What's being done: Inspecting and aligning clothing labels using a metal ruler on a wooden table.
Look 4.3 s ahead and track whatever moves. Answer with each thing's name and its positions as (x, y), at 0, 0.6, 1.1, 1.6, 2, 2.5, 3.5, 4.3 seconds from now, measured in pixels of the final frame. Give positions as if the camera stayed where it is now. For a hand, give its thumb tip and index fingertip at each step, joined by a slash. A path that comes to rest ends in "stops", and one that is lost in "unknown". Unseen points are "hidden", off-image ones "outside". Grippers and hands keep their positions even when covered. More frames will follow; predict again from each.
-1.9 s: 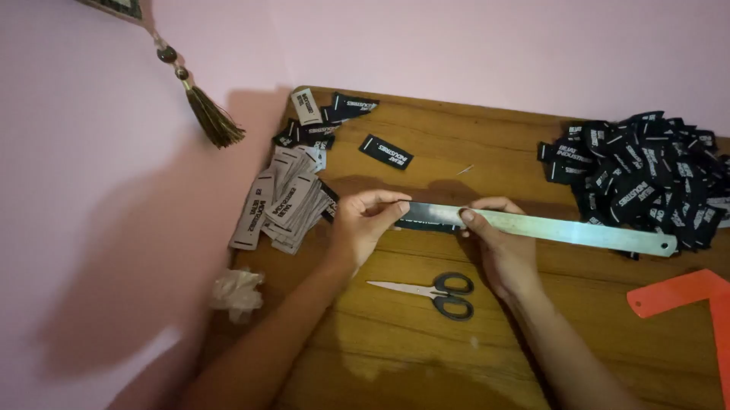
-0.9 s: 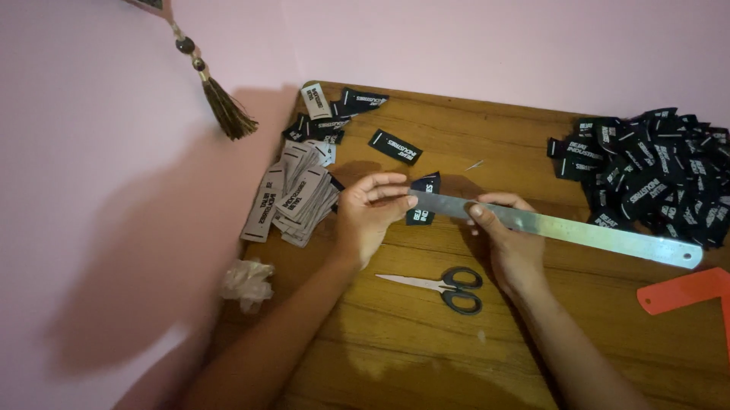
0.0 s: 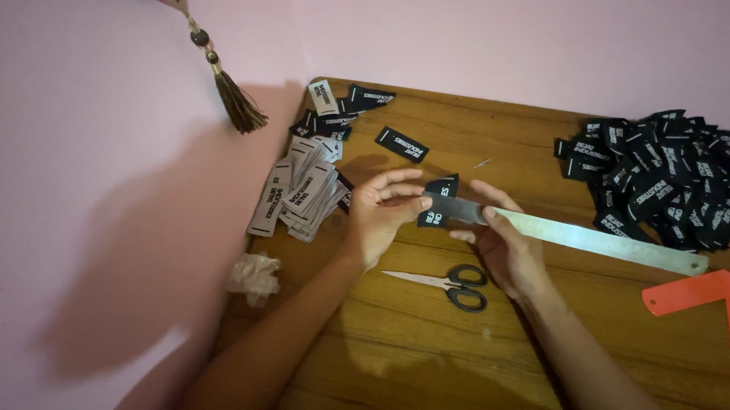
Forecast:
metal ruler: (561, 233) (557, 232) (538, 216) (495, 151) (546, 212) (569, 204) (478, 218) (487, 258)
black clothing label: (438, 202) (436, 203) (454, 217) hidden hidden hidden hidden hidden
black clothing label: (401, 145) (401, 145) (401, 145) (401, 145) (401, 145) (401, 145) (399, 161) (394, 186)
left hand: (434, 204)/(421, 170) (432, 200)/(420, 169) (416, 191)/(410, 172) (393, 174)/(386, 161) (413, 192)/(409, 178) (428, 213)/(417, 167) (378, 180)/(385, 160) (354, 169)/(359, 142)
right hand: (484, 209)/(471, 183) (482, 210)/(469, 185) (464, 224)/(473, 197) (578, 180)/(615, 158) (518, 193)/(512, 169) (562, 178)/(549, 175) (462, 213)/(459, 193) (458, 235)/(444, 219)

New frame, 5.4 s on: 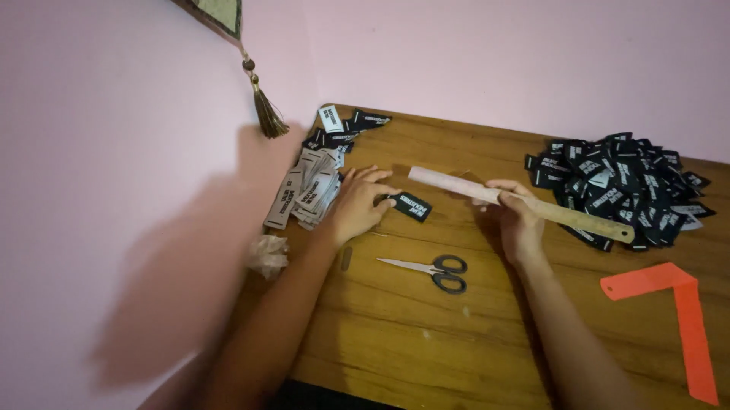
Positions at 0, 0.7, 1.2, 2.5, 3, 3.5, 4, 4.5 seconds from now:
metal ruler: (521, 204) (513, 188) (504, 196) (501, 190) (518, 211) stops
black clothing label: (409, 205) (390, 167) (396, 186) (404, 191) (421, 207) (421, 209) stops
left hand: (393, 203)/(398, 194) (389, 182)/(373, 168) (389, 176)/(389, 174) (406, 188)/(414, 192) (426, 202)/(428, 201) (427, 203)/(431, 197) stops
right hand: (502, 195)/(489, 182) (505, 184)/(503, 176) (489, 195)/(491, 190) (487, 190)/(485, 180) (453, 209)/(453, 201) (457, 215)/(455, 207) (454, 209)/(451, 215) (454, 211)/(451, 215)

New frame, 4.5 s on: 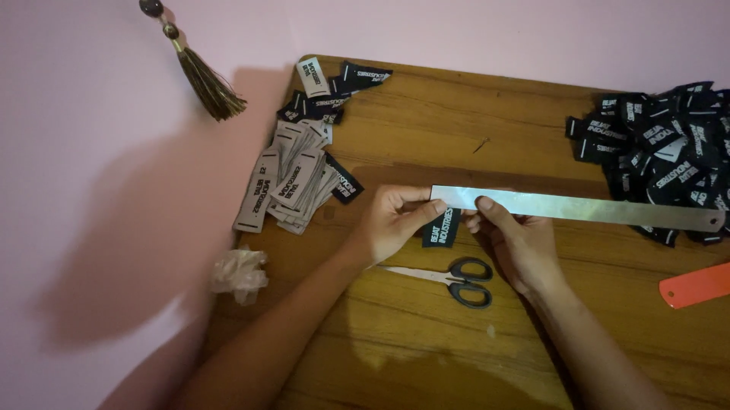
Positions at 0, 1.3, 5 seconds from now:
metal ruler: (577, 208) (579, 210) (578, 194)
black clothing label: (443, 218) (440, 221) (440, 194)
right hand: (480, 205)/(475, 208) (480, 206)/(475, 206) (460, 209)/(468, 188)

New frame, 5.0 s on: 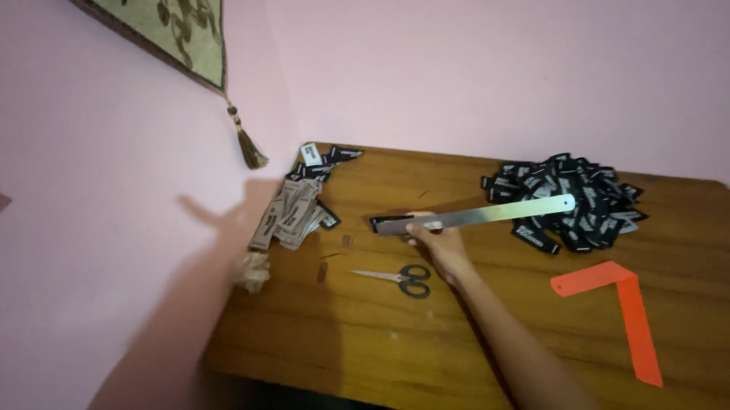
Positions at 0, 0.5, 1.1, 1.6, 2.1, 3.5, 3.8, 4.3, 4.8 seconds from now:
metal ruler: (477, 215) (481, 212) (477, 216) (481, 212) (462, 211) (472, 175) (470, 169) (471, 164) (467, 169)
black clothing label: (391, 221) (397, 220) (396, 226) (400, 223) (386, 222) (413, 172) (414, 168) (415, 163) (406, 154)
black-handled scissors: (398, 278) (398, 278) (398, 278) (398, 278) (398, 278) hidden hidden hidden (407, 327)
right hand: (404, 229)/(411, 217) (411, 226)/(414, 217) (410, 229)/(414, 216) (413, 227)/(418, 214) (401, 225)/(405, 213) (426, 170)/(431, 164) (432, 168)/(435, 164) (433, 163)/(439, 160) (416, 305)/(409, 298)

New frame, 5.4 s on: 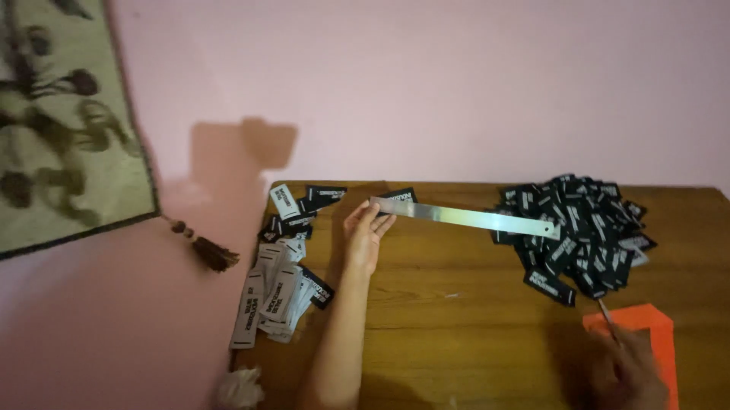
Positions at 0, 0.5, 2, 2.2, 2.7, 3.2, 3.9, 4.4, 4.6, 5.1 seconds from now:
black clothing label: (395, 199) (393, 202) (391, 204) (393, 207) (394, 214) (394, 214) (395, 215) (385, 205) (384, 207) (392, 216)
black-handled scissors: (615, 333) (611, 312) (611, 312) (611, 312) (611, 312) (611, 312) (611, 312) (611, 312) (611, 312) hidden
left hand: (376, 205)/(376, 203) (377, 205)/(375, 204) (375, 207)/(370, 201) (376, 208)/(372, 203) (373, 210)/(373, 205) (375, 209)/(374, 202) (375, 209)/(373, 202) (380, 213)/(364, 208) (382, 214)/(367, 206) (390, 214)/(384, 206)
right hand: (599, 350)/(581, 329) (418, 209)/(415, 196) (411, 208)/(413, 204) (412, 208)/(413, 204) (413, 207)/(415, 201) (412, 205)/(416, 203) (413, 207)/(418, 202) (414, 207)/(415, 200) (411, 208)/(410, 199) (420, 206)/(417, 198)

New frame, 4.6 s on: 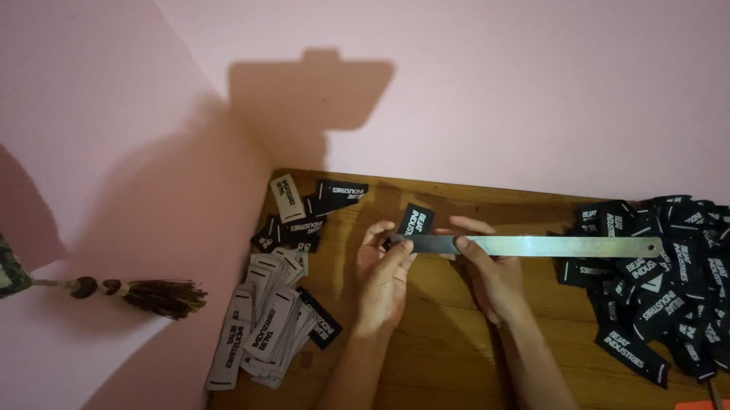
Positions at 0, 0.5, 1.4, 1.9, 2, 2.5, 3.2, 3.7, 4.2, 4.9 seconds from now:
black clothing label: (414, 230) (424, 242) (415, 241) (413, 240) (414, 241) (414, 239) (413, 239) (413, 240) (414, 242) (409, 251)
left hand: (411, 242)/(391, 225) (422, 241)/(415, 226) (417, 240)/(404, 223) (408, 238)/(401, 221) (407, 238)/(401, 222) (409, 238)/(404, 222) (408, 237)/(404, 221) (407, 237)/(405, 220) (413, 237)/(408, 227) (409, 233)/(407, 219)
right hand: (453, 238)/(451, 221) (465, 235)/(461, 219) (467, 229)/(463, 224) (465, 231)/(463, 225) (465, 230)/(463, 225) (465, 230)/(463, 225) (466, 230)/(464, 225) (466, 230)/(465, 225) (469, 229)/(466, 225) (464, 227)/(456, 224)

